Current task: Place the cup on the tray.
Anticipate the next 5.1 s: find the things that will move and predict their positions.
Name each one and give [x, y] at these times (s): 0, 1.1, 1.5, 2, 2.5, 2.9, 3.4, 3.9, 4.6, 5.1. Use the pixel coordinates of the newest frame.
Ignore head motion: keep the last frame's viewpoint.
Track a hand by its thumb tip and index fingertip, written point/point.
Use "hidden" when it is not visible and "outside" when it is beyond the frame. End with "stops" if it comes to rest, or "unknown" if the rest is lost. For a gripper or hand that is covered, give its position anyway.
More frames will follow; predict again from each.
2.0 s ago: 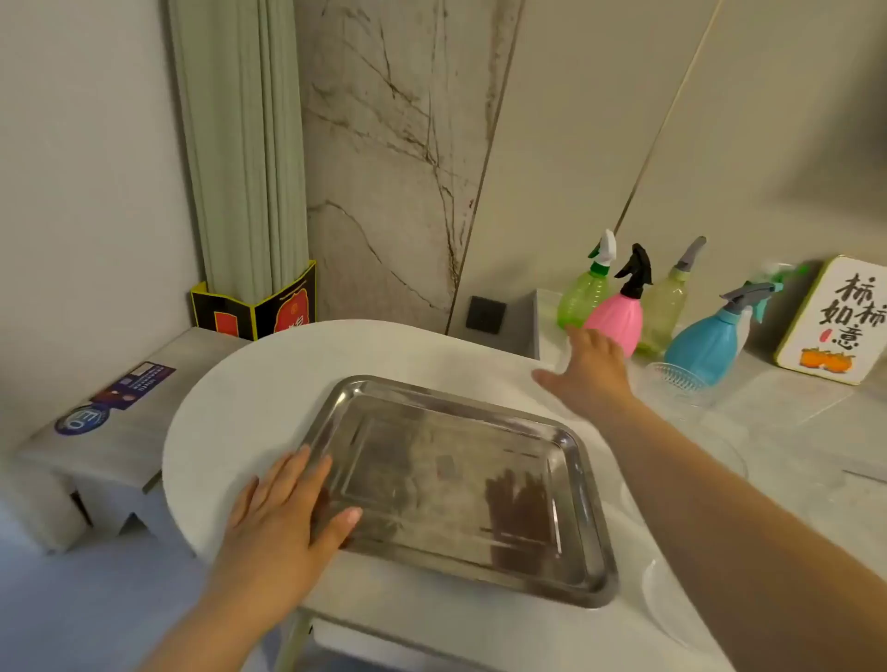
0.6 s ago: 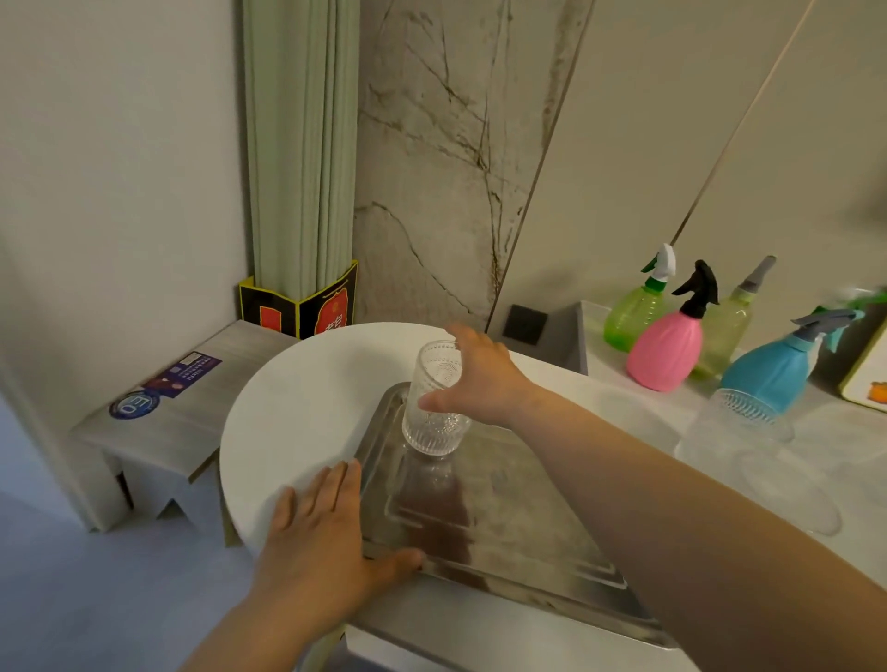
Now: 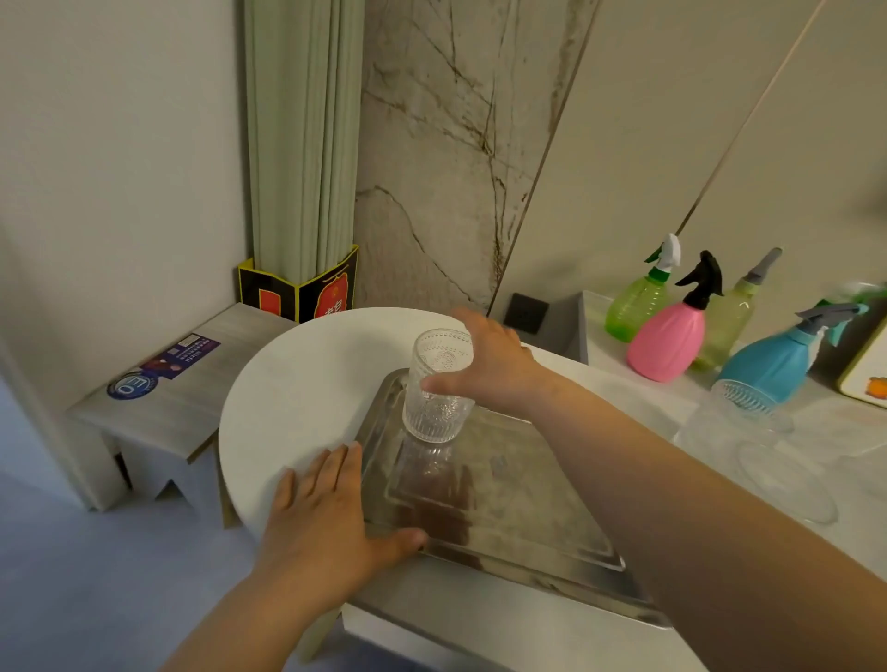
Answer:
clear ribbed cup: hidden [772, 611] [710, 560] [450, 442] [431, 458] [441, 463] stops
clear ribbed cup: [776, 489] [776, 489] [776, 489] [776, 489] [776, 489] [776, 489] [768, 515] [752, 507] [609, 417] [528, 411]
left hand: [418, 514]/[349, 420] [467, 636]/[433, 491] [393, 525]/[362, 446] [387, 533]/[350, 441] [388, 542]/[355, 445] [484, 649]/[436, 603] [587, 660]/[517, 603] [591, 610]/[518, 577] [525, 658]/[506, 567] outside/[505, 578]
right hand: [416, 380]/[445, 306] [759, 608]/[816, 518] [696, 575]/[718, 445] [425, 449]/[460, 343] [397, 459]/[440, 358] [566, 451]/[590, 390] [754, 507]/[810, 454] [720, 484]/[782, 440] [590, 399]/[635, 332] [507, 401]/[542, 343]

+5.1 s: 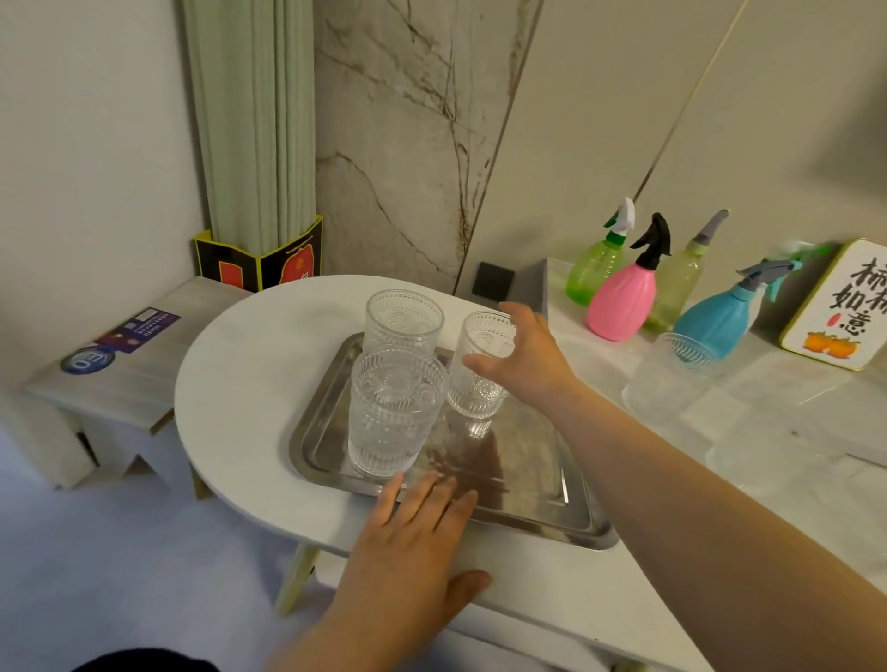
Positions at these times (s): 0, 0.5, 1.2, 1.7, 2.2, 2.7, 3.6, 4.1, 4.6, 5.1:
clear ribbed cup: [481, 366] [489, 367] [494, 353] stops
clear ribbed cup: hidden hidden [796, 529] [757, 492] [532, 418] [498, 430] stops
clear ribbed cup: [766, 450] [766, 450] [766, 450] [766, 450] [766, 450] [766, 450] [766, 450] [776, 452] [716, 428] [583, 395]
left hand: [473, 609]/[457, 517] [487, 598]/[468, 515] [582, 555]/[514, 529] [532, 585]/[487, 534] [461, 639]/[447, 524] [484, 600]/[467, 494] [606, 589]/[553, 541] [597, 587]/[556, 529] [534, 599]/[513, 534] [466, 623]/[462, 540]
right hand: [460, 356]/[494, 302] [501, 360]/[538, 308] [779, 497]/[856, 460] [735, 474]/[790, 415] [513, 413]/[534, 336] [473, 421]/[509, 336] [736, 482]/[843, 489] [729, 448]/[806, 440] [671, 439]/[723, 399] [544, 420]/[589, 364]

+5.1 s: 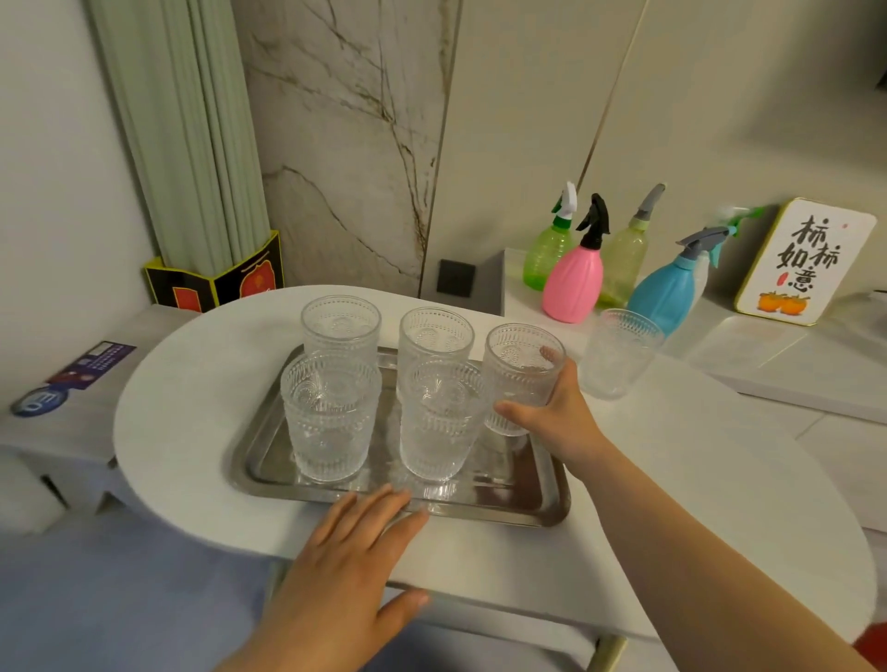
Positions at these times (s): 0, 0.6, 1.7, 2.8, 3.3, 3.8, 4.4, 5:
clear ribbed cup: [518, 378] [511, 374] [518, 364] [518, 364] [518, 364] [518, 364] [518, 364] [507, 357]
clear ribbed cup: [618, 353] [618, 353] [618, 355] [526, 436] [522, 437] [498, 438] [484, 436] [486, 438]
left hand: [416, 614]/[412, 534] [434, 586]/[433, 512] [486, 557]/[456, 535] [421, 581]/[397, 527] [384, 547]/[345, 524] [370, 530]/[334, 539] [377, 525]/[338, 539] [378, 525]/[344, 531]
right hand: [489, 407]/[531, 347] [511, 391]/[549, 341] [590, 360]/[640, 343] [489, 466]/[543, 399] [549, 423]/[559, 385] [519, 424]/[526, 388] [507, 419]/[515, 378] [540, 346]/[523, 337]

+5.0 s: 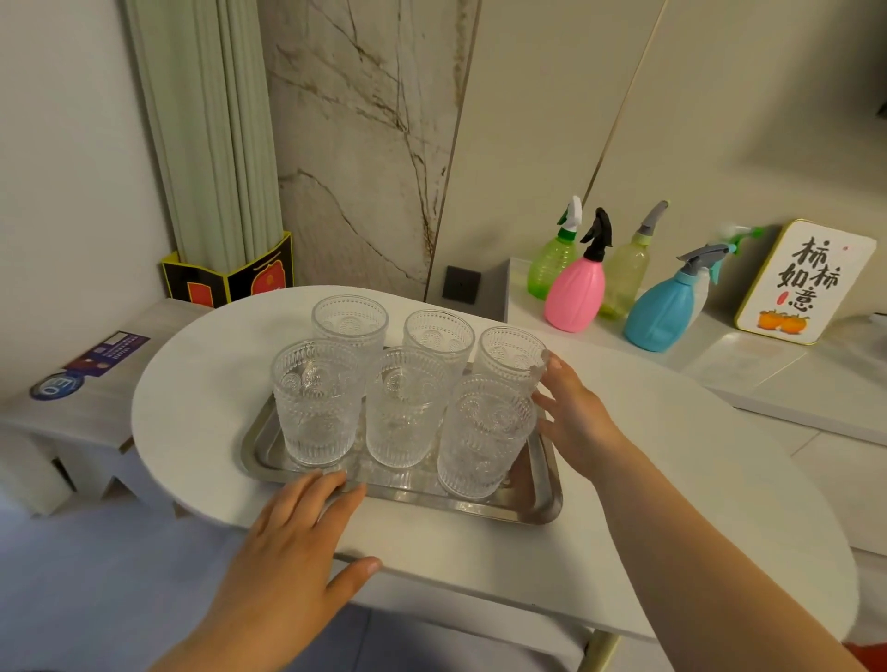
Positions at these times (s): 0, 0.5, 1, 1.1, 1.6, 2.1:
clear ribbed cup: [507, 360] [492, 355] [476, 354] stops
left hand: [378, 511]/[345, 519] [379, 509]/[348, 517] [381, 545]/[353, 505] [374, 554]/[354, 505] [382, 545]/[347, 513] [381, 555]/[360, 481]
right hand: [539, 351]/[523, 342] [523, 341]/[503, 339] [509, 339]/[494, 336] [509, 339]/[493, 339] [551, 381]/[517, 389] [506, 423]/[516, 386]

